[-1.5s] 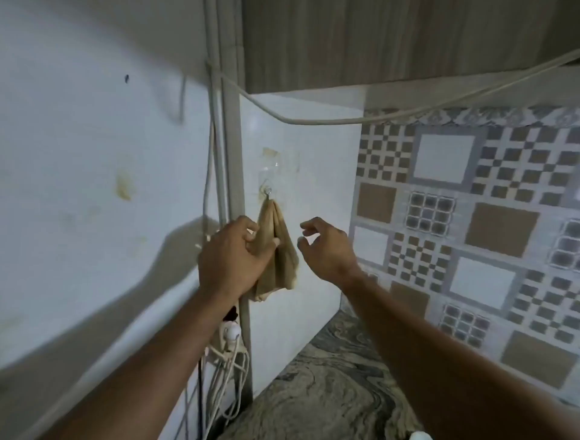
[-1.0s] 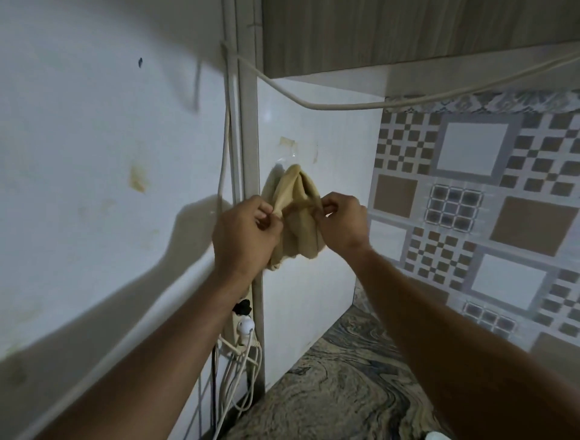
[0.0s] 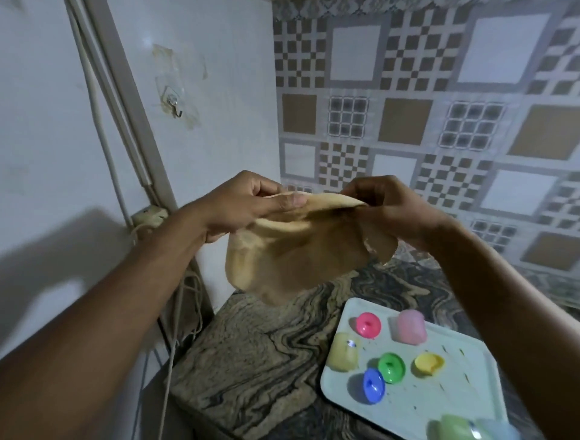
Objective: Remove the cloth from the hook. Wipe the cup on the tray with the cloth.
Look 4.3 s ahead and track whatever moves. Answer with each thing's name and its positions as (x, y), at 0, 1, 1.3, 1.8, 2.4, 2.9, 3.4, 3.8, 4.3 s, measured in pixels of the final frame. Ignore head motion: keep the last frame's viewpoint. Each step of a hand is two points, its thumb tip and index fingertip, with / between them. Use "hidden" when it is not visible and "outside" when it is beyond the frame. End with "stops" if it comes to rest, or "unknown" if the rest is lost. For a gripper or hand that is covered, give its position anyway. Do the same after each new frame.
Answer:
tan cloth: (304, 245) (366, 245) (357, 271) (392, 302) (430, 298) (463, 361) (467, 429) outside (426, 387)
translucent yellow cup: (343, 352) (343, 352) (343, 352) (343, 352) (343, 352) (343, 352) (343, 352) (350, 351) (386, 335)
left hand: (301, 200)/(299, 215) (372, 187)/(373, 199) (363, 210)/(367, 215) (382, 248)/(380, 229) (446, 299)/(423, 274) (391, 345)/(391, 324) (335, 372)/(335, 333) (348, 372)/(348, 335) (398, 368)/(385, 309)
right hand: (347, 212)/(338, 207) (444, 256)/(400, 255) (380, 269)/(381, 265) (411, 260)/(410, 267) (437, 272)/(453, 256) (466, 334)/(468, 321) (463, 378)/(458, 376) (443, 401)/(448, 398) (410, 363)/(416, 353)

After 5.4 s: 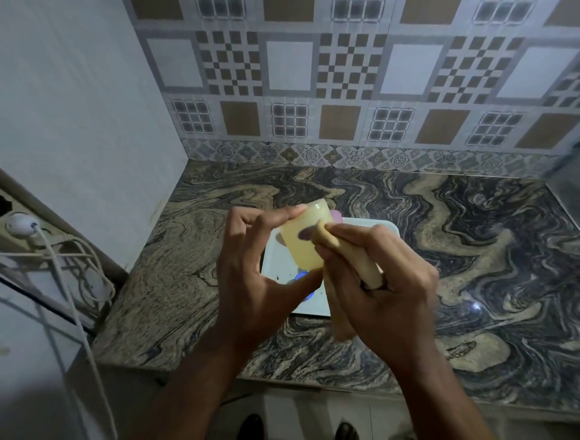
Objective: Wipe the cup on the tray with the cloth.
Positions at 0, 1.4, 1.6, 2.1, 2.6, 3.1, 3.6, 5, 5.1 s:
tan cloth: (349, 268) (347, 267) (349, 265) (355, 238) (343, 245) (346, 247) (350, 263) (351, 259) (342, 269)
translucent yellow cup: (306, 234) (291, 196) (296, 197) (293, 191) (308, 203) (310, 206) (308, 189) (299, 189) (300, 194)
left hand: (323, 260)/(297, 208) (315, 248)/(267, 197) (314, 238)/(271, 188) (310, 242)/(258, 199) (317, 247)/(281, 201) (313, 257)/(271, 207) (316, 235)/(274, 189) (304, 244)/(263, 200) (309, 244)/(269, 192)
right hand: (331, 244)/(335, 234) (338, 242)/(347, 229) (339, 243)/(343, 227) (359, 201)/(361, 190) (328, 222)/(330, 209) (338, 212)/(340, 203) (345, 231)/(347, 219) (351, 220)/(352, 208) (344, 234)/(347, 218)

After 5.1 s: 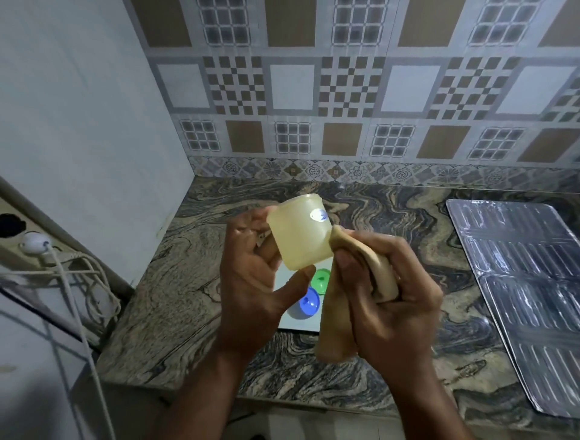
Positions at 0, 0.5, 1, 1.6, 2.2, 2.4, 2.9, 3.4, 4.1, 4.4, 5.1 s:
tan cloth: (344, 290) (348, 271) (352, 286) (343, 299) (332, 278) (328, 293) (338, 277) (337, 300) (380, 327) (412, 340) (448, 356)
translucent yellow cup: (300, 231) (310, 244) (309, 248) (294, 232) (289, 235) (277, 230) (300, 257) (237, 291) (245, 311) (244, 316) (244, 316)
yellow lid with knob: hidden hidden hidden hidden hidden hidden hidden hidden (353, 266) (353, 266) (368, 254)
left hand: (311, 264)/(273, 214) (319, 279)/(287, 223) (312, 263)/(293, 226) (277, 225)/(306, 227) (288, 239)/(304, 235) (272, 232)/(281, 223) (315, 283)/(284, 228) (254, 307)/(230, 271) (265, 308)/(250, 281) (344, 278)/(341, 272) (360, 255)/(360, 254)
right hand: (346, 255)/(349, 240) (346, 225)/(344, 216) (340, 247)/(345, 237) (338, 260)/(338, 253) (319, 255)/(324, 247) (317, 269)/(320, 262) (324, 236)/(323, 231) (327, 262)/(325, 258) (380, 293)/(380, 291) (412, 305)/(414, 300) (449, 324)/(455, 317)

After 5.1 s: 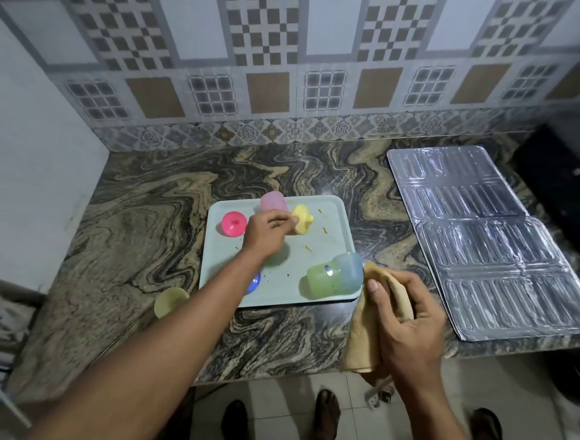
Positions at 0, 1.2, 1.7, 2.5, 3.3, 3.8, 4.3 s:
tan cloth: (369, 318) (302, 235) (306, 269) (277, 275) (268, 275) (276, 280) (271, 273)
yellow lid with knob: (301, 220) (281, 309) (234, 266) (238, 249) (240, 246) (233, 272) (238, 259)
left hand: (294, 222)/(294, 221) (264, 304)/(260, 307) (213, 275)/(226, 260) (254, 270)/(255, 246) (238, 260)/(266, 242) (230, 263)/(257, 258) (222, 265)/(234, 247)
right hand: (371, 285)/(374, 277) (293, 198)/(302, 199) (295, 231)/(300, 223) (273, 243)/(279, 236) (278, 244)/(290, 235) (255, 236)/(257, 227) (270, 229)/(276, 225)

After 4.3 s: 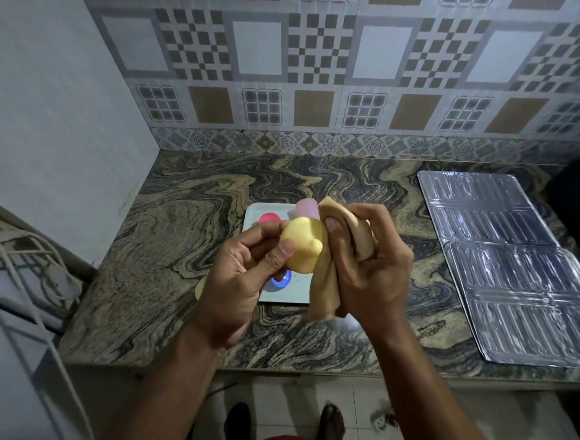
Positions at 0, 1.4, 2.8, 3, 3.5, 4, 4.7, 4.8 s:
tan cloth: (331, 259) (357, 244) (340, 252) (328, 256) (336, 245) (314, 266) (279, 287) (280, 289)
yellow lid with knob: (303, 244) (306, 249) (295, 228) (286, 221) (289, 232) (278, 240) (208, 289) (210, 289)
left hand: (288, 248)/(297, 234) (289, 246)/(298, 233) (288, 229)/(288, 216) (274, 229)/(276, 211) (268, 235)/(280, 220) (269, 245)/(264, 231) (205, 287)/(200, 284) (207, 287)/(203, 283)
right hand: (333, 221)/(340, 218) (348, 205)/(352, 195) (332, 218)/(336, 201) (321, 221)/(322, 204) (317, 217)/(327, 188) (302, 227)/(306, 219) (268, 262)/(274, 250) (271, 264)/(277, 253)

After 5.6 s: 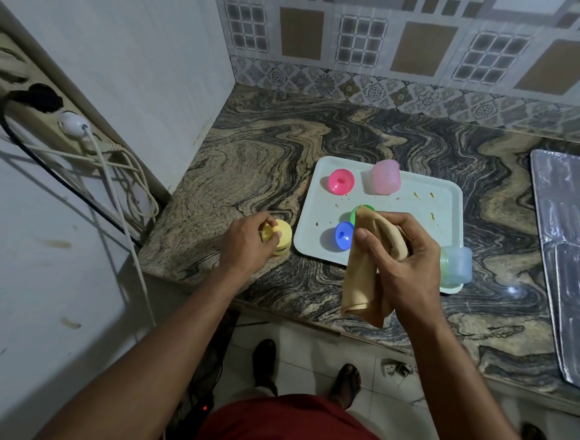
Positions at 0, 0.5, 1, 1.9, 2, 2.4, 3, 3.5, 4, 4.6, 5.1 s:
tan cloth: (367, 266) (418, 278) (444, 277) (536, 349) (529, 346) (514, 327) (490, 249) (492, 256) (493, 227) (485, 242) (490, 216)
translucent green cup: (444, 266) (444, 266) (444, 266) (444, 266) (448, 267) (462, 248) outside outside outside outside outside
left hand: (278, 232)/(272, 225) (284, 230)/(277, 224) (331, 230)/(330, 219) (398, 256)/(438, 251) (395, 258)/(432, 251) (411, 264)/(434, 231) (454, 249)/(470, 187) (448, 217)/(415, 146) (454, 230)/(446, 161) (452, 212)/(415, 139) (444, 225)/(412, 153)
right hand: (359, 234)/(369, 224) (417, 243)/(426, 235) (449, 244)/(459, 239) (561, 319)/(578, 318) (555, 314)/(569, 314) (539, 294)/(547, 292) (500, 215)/(510, 205) (500, 229)/(523, 211) (506, 176)/(517, 164) (496, 214)/(520, 197) (493, 161)/(503, 148)

